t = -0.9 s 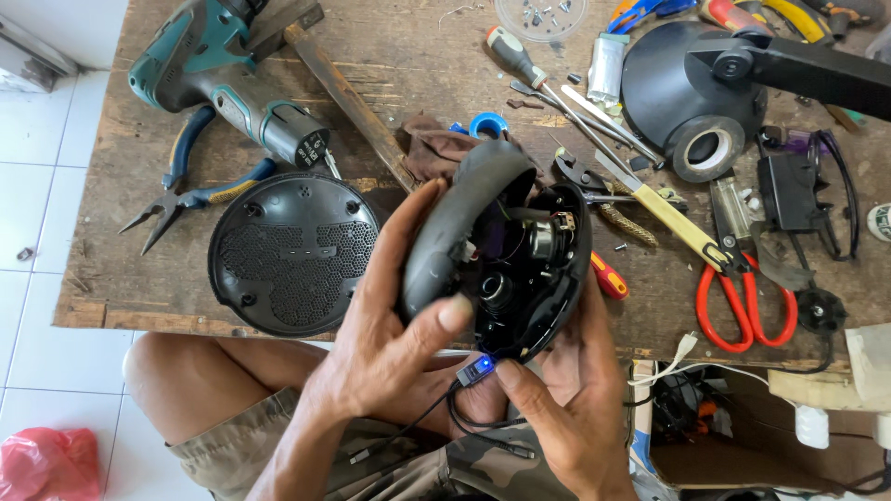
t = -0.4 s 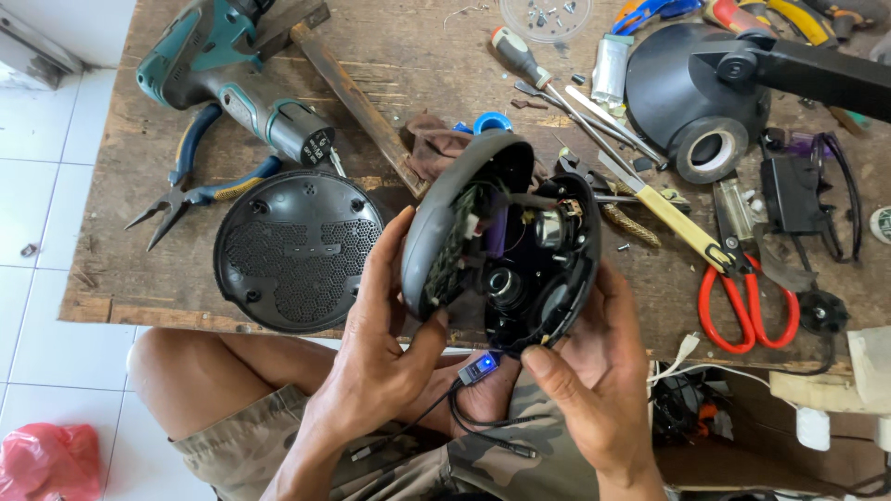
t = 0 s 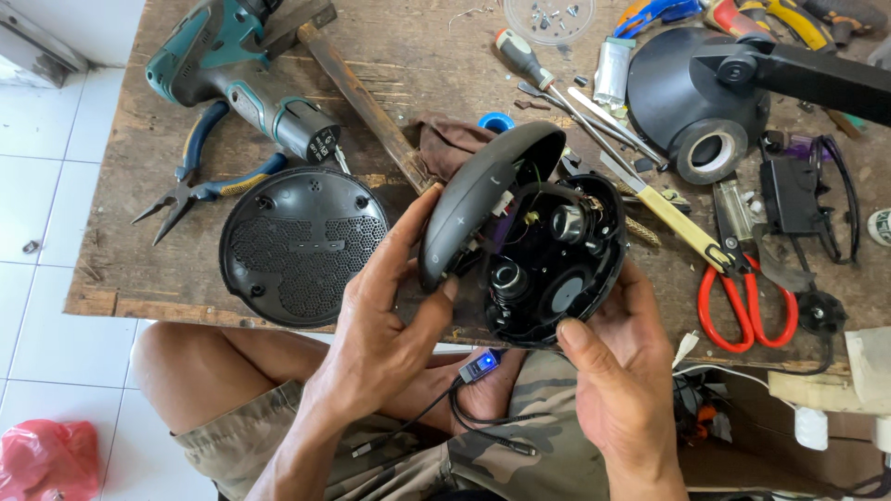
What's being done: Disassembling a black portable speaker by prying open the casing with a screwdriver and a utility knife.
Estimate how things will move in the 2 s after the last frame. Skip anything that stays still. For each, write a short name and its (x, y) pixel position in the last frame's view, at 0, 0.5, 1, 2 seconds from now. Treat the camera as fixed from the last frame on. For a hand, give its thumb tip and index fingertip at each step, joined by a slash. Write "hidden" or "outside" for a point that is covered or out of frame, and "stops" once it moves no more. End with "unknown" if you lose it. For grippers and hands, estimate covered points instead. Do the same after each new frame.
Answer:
black portable speaker: (521, 237) (518, 239) (520, 237) (531, 254)
left hand: (445, 289)/(436, 194) (446, 290)/(423, 209) (443, 259)/(423, 191) (449, 231)/(440, 174)
right hand: (571, 329)/(597, 251) (568, 322)/(589, 249) (585, 310)/(574, 269) (584, 337)/(572, 297)

